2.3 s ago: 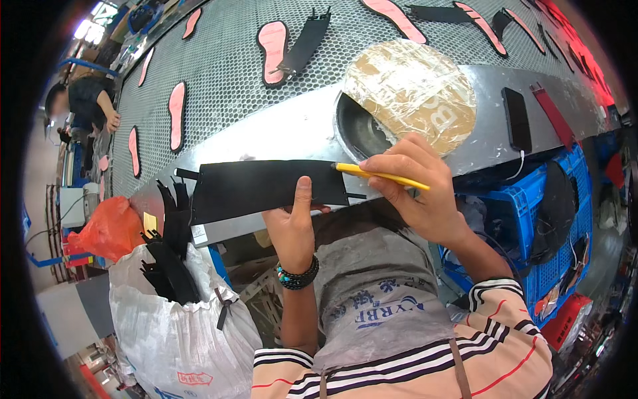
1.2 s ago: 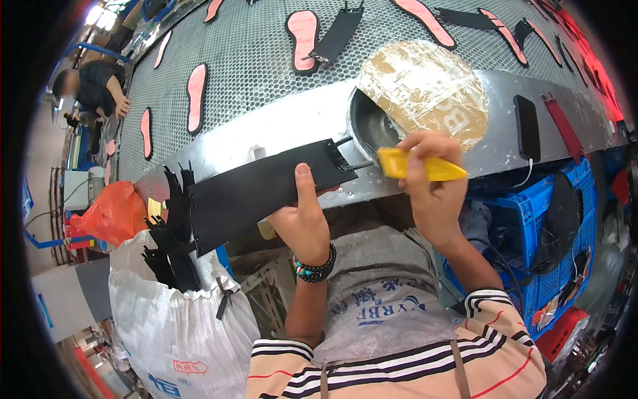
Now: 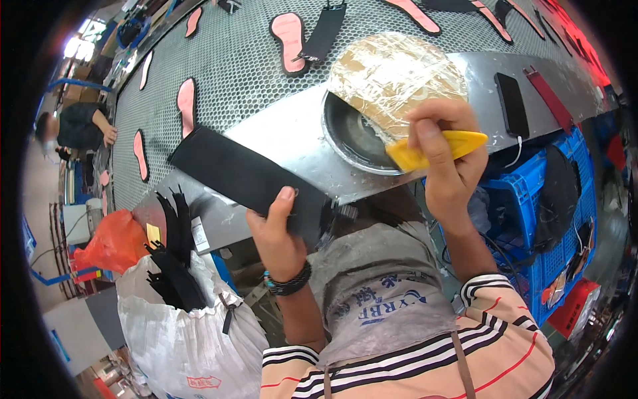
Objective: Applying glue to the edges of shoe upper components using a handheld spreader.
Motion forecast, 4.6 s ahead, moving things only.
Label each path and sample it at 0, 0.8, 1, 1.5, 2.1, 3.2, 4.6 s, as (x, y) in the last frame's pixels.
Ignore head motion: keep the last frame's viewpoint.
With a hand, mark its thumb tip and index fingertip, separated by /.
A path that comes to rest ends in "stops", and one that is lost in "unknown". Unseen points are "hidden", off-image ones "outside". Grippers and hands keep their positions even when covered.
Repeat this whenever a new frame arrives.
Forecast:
yellow glue spreader: (435, 149) (385, 188) (401, 139) (365, 149) (374, 147) (369, 197) (348, 154)
black shoe upper strip: (253, 182) (254, 205) (240, 199) (246, 211) (255, 205) (255, 206) (241, 211)
left hand: (286, 192)/(272, 174) (277, 198)/(279, 141) (266, 180)/(274, 166) (270, 190)/(271, 181) (283, 186)/(281, 176) (287, 186)/(278, 179) (268, 182)/(252, 169)
right hand: (410, 125)/(408, 117) (345, 176)/(349, 182) (391, 138)/(387, 136) (357, 148)/(359, 139) (365, 138)/(362, 132) (362, 209)/(347, 193) (340, 148)/(338, 141)

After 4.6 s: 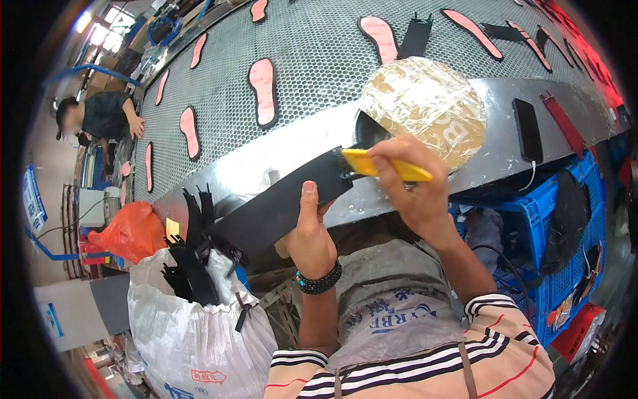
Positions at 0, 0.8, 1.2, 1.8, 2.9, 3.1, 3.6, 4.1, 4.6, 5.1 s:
yellow glue spreader: (385, 166) (459, 168) (460, 159) (466, 152) (412, 163) (412, 165) (411, 160) (381, 192) (379, 228) (389, 197)
black shoe upper strip: (282, 207) (298, 56) (326, 51) stops
black shoe upper strip: (193, 219) (193, 219) (193, 219) (185, 222) (384, 285) (386, 284) (285, 222) (289, 222) (278, 206) (269, 214)
left hand: (308, 184)/(292, 172) (299, 60)/(306, 61) (225, 204)/(211, 194) (198, 227)/(176, 211) (406, 300)/(415, 279) (399, 294)/(406, 276) (304, 218)/(306, 214) (312, 210)/(310, 208) (309, 198)/(316, 203) (305, 191)/(294, 182)
right hand: (378, 159)/(377, 153) (454, 162)/(454, 159) (476, 159)/(465, 146) (481, 150)/(469, 137) (409, 165)/(408, 159) (412, 164)/(409, 157) (412, 154)/(408, 152) (375, 201)/(369, 187) (387, 242)/(370, 234) (384, 196)/(386, 186)

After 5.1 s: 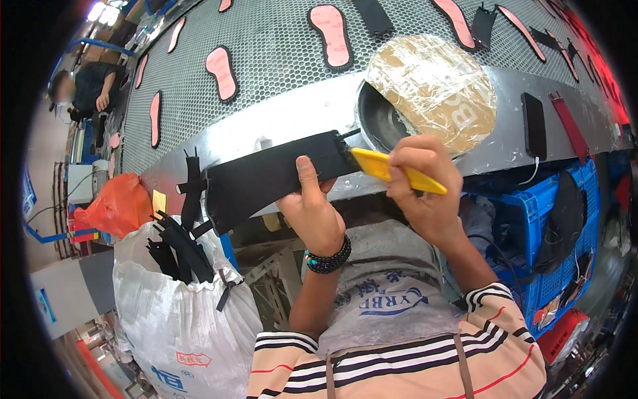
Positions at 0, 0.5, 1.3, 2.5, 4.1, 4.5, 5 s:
yellow glue spreader: (397, 172) (395, 191) (413, 160) (410, 189) (427, 139) (405, 150) (422, 148)
black shoe upper strip: (277, 177) (270, 178) (276, 187) (331, 217) (283, 184) (286, 186) (292, 184)
left hand: (304, 157)/(291, 148) (298, 158)/(288, 150) (306, 167)/(292, 150) (315, 233)/(322, 234) (323, 166)/(323, 163) (327, 167)/(325, 165) (334, 163)/(330, 160)
right hand: (390, 170)/(395, 160) (387, 195)/(392, 186) (407, 155)/(413, 146) (386, 190)/(394, 195) (421, 131)/(419, 125) (395, 148)/(397, 139) (406, 148)/(410, 137)

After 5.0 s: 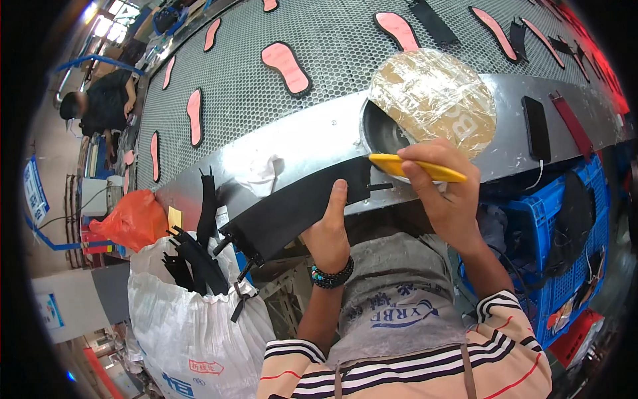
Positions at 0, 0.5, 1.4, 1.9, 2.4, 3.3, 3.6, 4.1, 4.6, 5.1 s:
yellow glue spreader: (417, 169) (388, 226) (430, 182) (486, 177) (500, 162) (406, 161) (402, 164) (409, 158) (366, 189) (373, 182)
black shoe upper strip: (299, 206) (290, 206) (284, 219) (299, 81) (360, 23) stops
black shoe upper strip: (207, 207) (207, 207) (207, 207) (207, 207) (237, 230) (319, 282) (321, 298) (266, 231) (279, 228) (281, 231)
left hand: (338, 185)/(334, 182) (330, 181)/(327, 182) (328, 186)/(315, 178) (323, 90)/(330, 93) (212, 179)/(193, 167) (283, 294)/(309, 232) (339, 313)/(351, 287) (299, 211)/(297, 193) (317, 205)/(307, 187) (318, 209)/(311, 188)
right hand: (401, 169)/(404, 158) (387, 240)/(378, 228) (419, 175)/(421, 165) (488, 166)/(488, 162) (503, 161)/(502, 149) (407, 166)/(400, 152) (402, 167)/(398, 155) (407, 158)/(402, 148) (362, 193)/(359, 178) (373, 179)/(371, 167)

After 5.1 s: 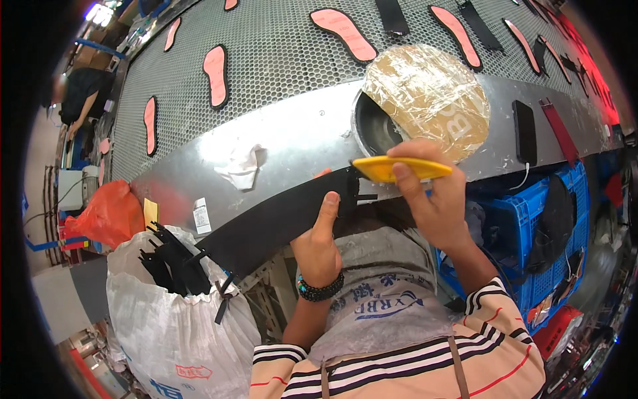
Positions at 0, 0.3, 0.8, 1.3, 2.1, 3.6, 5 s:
yellow glue spreader: (401, 168) (392, 206) (378, 218) (390, 205) (387, 184) (390, 153) (374, 195)
black shoe upper strip: (281, 219) (275, 218) (263, 211) (267, 221) (255, 229) (251, 183) (250, 179)
left hand: (330, 195)/(320, 174) (325, 192)/(315, 171) (311, 181)/(297, 160) (304, 189)/(291, 170) (308, 203)/(296, 179) (286, 182)/(293, 172) (292, 177)/(295, 171)
right hand: (401, 165)/(399, 153) (387, 206)/(383, 192) (374, 219)/(372, 211) (379, 206)/(382, 198) (385, 180)/(387, 170) (385, 155)/(388, 145) (356, 207)/(360, 191)

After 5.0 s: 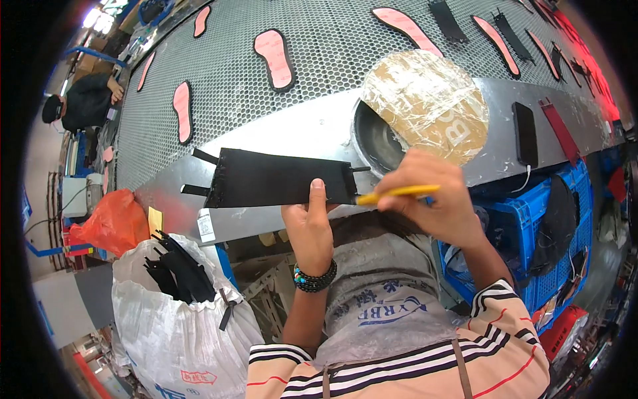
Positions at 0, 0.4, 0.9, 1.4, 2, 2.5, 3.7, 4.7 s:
yellow glue spreader: (397, 194) (404, 213) (429, 198) (412, 167) (488, 174) (498, 162) (479, 182) (491, 247)
black shoe upper strip: (281, 180) (286, 184) (281, 187) (295, 194) (335, 26) (377, 23) stops
bunch of black shoe upper strips: (179, 269) (179, 269) (179, 269) (179, 269) (179, 269) (165, 292) (196, 287) (186, 219)
left hand: (316, 181)/(317, 176) (322, 181)/(325, 177) (316, 177)/(319, 169) (328, 177)/(325, 167) (338, 36)/(344, 41) (140, 279)/(147, 286) (217, 289)/(210, 269) (173, 178)/(162, 181)
right hand: (380, 205)/(384, 190) (395, 227)/(393, 209) (410, 210)/(413, 196) (409, 163)/(412, 159) (491, 161)/(490, 160) (513, 156)/(505, 147) (490, 173)/(482, 163) (505, 233)/(495, 229)

